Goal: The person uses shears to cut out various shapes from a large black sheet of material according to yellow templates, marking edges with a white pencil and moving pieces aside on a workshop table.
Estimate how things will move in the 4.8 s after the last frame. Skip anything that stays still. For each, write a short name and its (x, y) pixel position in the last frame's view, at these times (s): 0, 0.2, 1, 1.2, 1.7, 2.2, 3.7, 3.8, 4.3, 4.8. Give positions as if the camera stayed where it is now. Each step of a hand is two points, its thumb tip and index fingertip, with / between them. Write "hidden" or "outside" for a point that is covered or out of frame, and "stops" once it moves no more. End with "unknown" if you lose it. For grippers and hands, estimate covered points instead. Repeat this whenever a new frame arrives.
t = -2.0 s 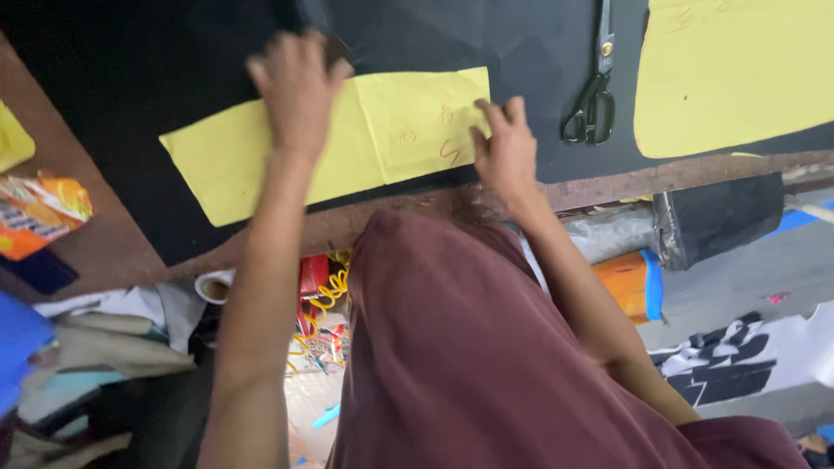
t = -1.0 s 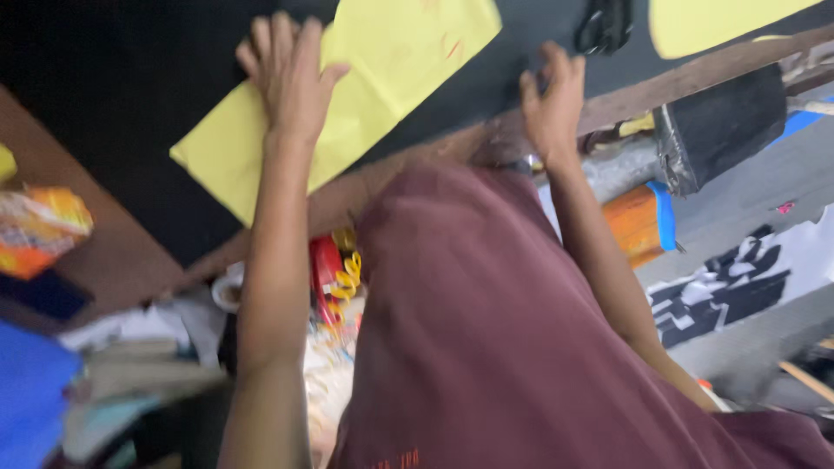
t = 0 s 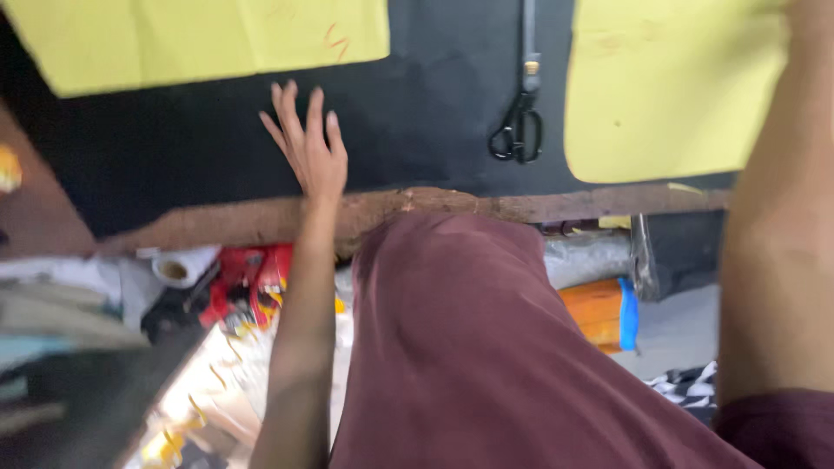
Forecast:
narrow yellow paper template: (215, 36) (215, 36) hidden hidden hidden hidden (69, 79) (76, 48) outside outside
white pencil: hidden hidden (321, 105) (313, 98) (326, 102) (329, 142) hidden hidden hidden hidden
left hand: (332, 115)/(319, 89) (307, 119)/(278, 89) (322, 114)/(310, 72) (319, 114)/(306, 75) (320, 117)/(307, 77) (323, 115)/(312, 75) (271, 29)/outside (266, 26)/outside (220, 29)/(178, 8) (262, 70)/(220, 33)

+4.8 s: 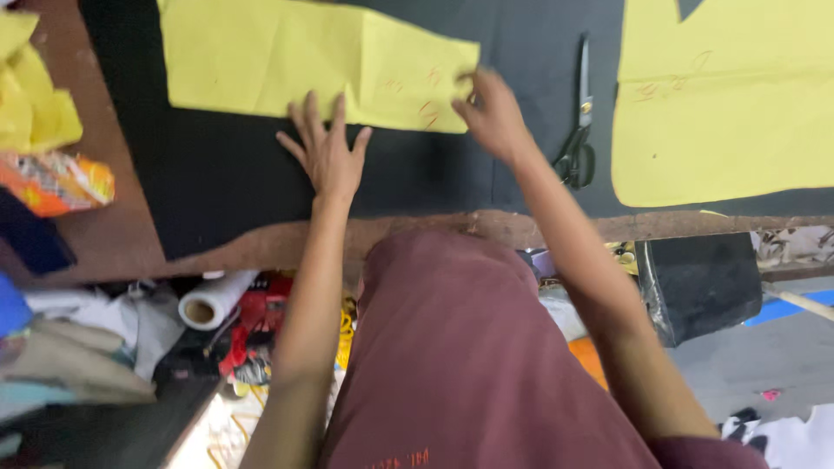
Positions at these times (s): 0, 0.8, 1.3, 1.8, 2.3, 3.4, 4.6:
narrow yellow paper template: (319, 63) (295, 79) (337, 54) (390, 79) (381, 43) (381, 116) outside
white pencil: hidden hidden (433, 86) (481, 102) hidden (465, 110) (462, 129)
left hand: (365, 126)/(337, 92) (375, 128)/(319, 84) (354, 136)/(292, 70) (374, 128)/(357, 65) (364, 113)/(348, 100) (363, 139)/(347, 88) outside
right hand: (453, 99)/(461, 73) (361, 71)/(369, 46) (399, 92)/(408, 88) (448, 105)/(452, 61) (461, 127)/(461, 81) (433, 117)/(462, 31) (444, 129)/(441, 122)

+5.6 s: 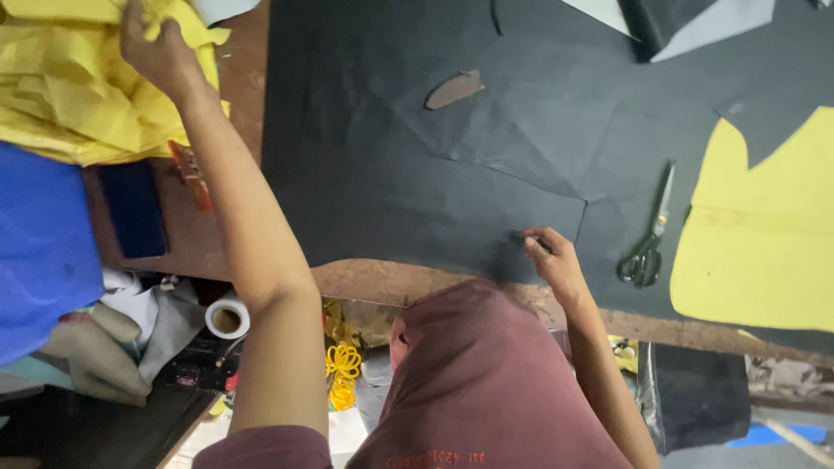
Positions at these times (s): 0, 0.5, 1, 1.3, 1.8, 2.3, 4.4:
black-handled shears: (654, 237) (654, 237) (654, 237) (654, 237) (770, 244) (814, 229) outside
white pencil: (537, 242) (529, 233) hidden hidden hidden (740, 216) (740, 216)
right hand: (528, 241)/(524, 235) (527, 236)/(522, 231) (513, 222)/(509, 225) (572, 247)/(570, 254) (674, 236)/(710, 227) (716, 212)/(726, 210) unknown

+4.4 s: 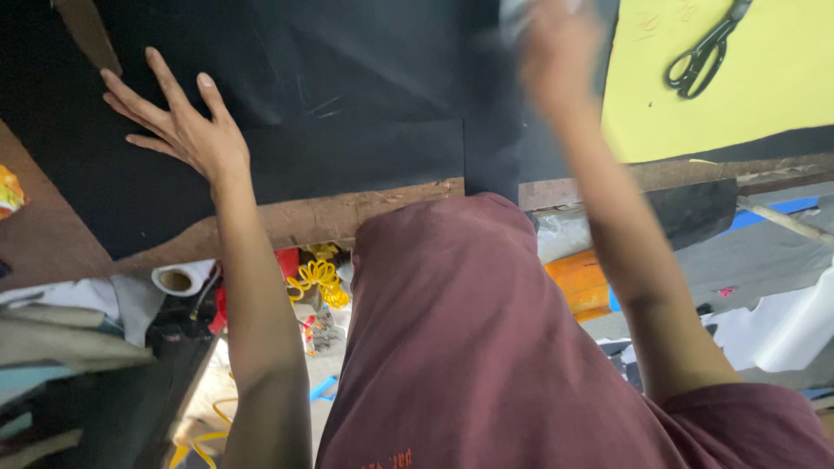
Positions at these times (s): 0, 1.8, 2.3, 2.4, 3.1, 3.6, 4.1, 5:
flat brown metal weight: (89, 33) (89, 33) (89, 33) (89, 33) (89, 33) (89, 33) outside (444, 62)
left hand: (210, 90)/(160, 58) (417, 64)/(410, 32) (431, 95)/(427, 45) (431, 95)/(427, 47) (423, 90)/(421, 49) (300, 56)/(277, 21) (106, 23)/outside (422, 119)/(415, 96)

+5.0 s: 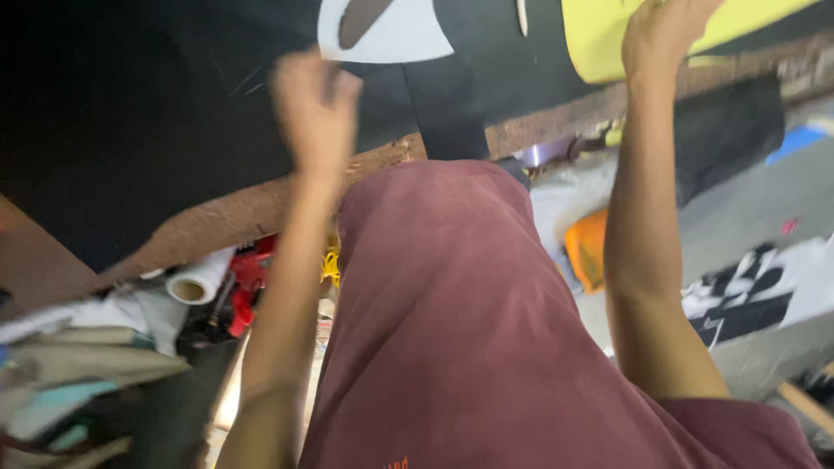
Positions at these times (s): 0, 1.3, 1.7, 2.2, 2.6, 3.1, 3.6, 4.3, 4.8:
black-handled shears: hidden outside (596, 13) outside outside outside (546, 12) (520, 27) (530, 15)
curved black piece with white backing: (397, 31) (422, 24) (437, 19) (440, 15) (440, 15) (439, 12) (440, 7) outside outside
left hand: (354, 86)/(339, 60) (467, 76)/(458, 56) (472, 69)/(464, 54) (474, 70)/(467, 55) (474, 69)/(467, 56) (478, 67)/(470, 55) (477, 72)/(470, 59) (480, 77)/(477, 55) (388, 120)/(380, 120)
right hand: (662, 3)/outside outside (664, 0)/(645, 13) outside outside outside (615, 5)/(587, 3) (582, 27)/(558, 28) (599, 5)/(576, 22)

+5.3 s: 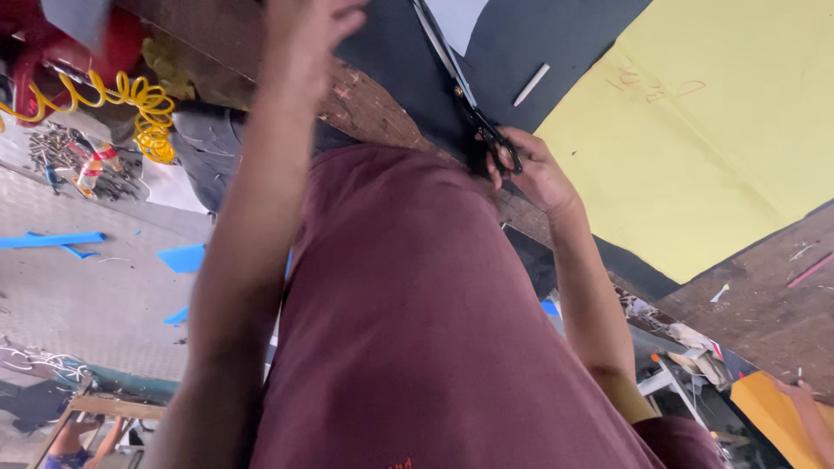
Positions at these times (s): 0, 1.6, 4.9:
black-handled shears: (469, 104) (460, 105) (439, 180)
curved black piece with white backing: (459, 21) (459, 21) (451, 47)
right hand: (498, 153)/(480, 145) (497, 150)/(477, 140) (443, 233)/(434, 214)

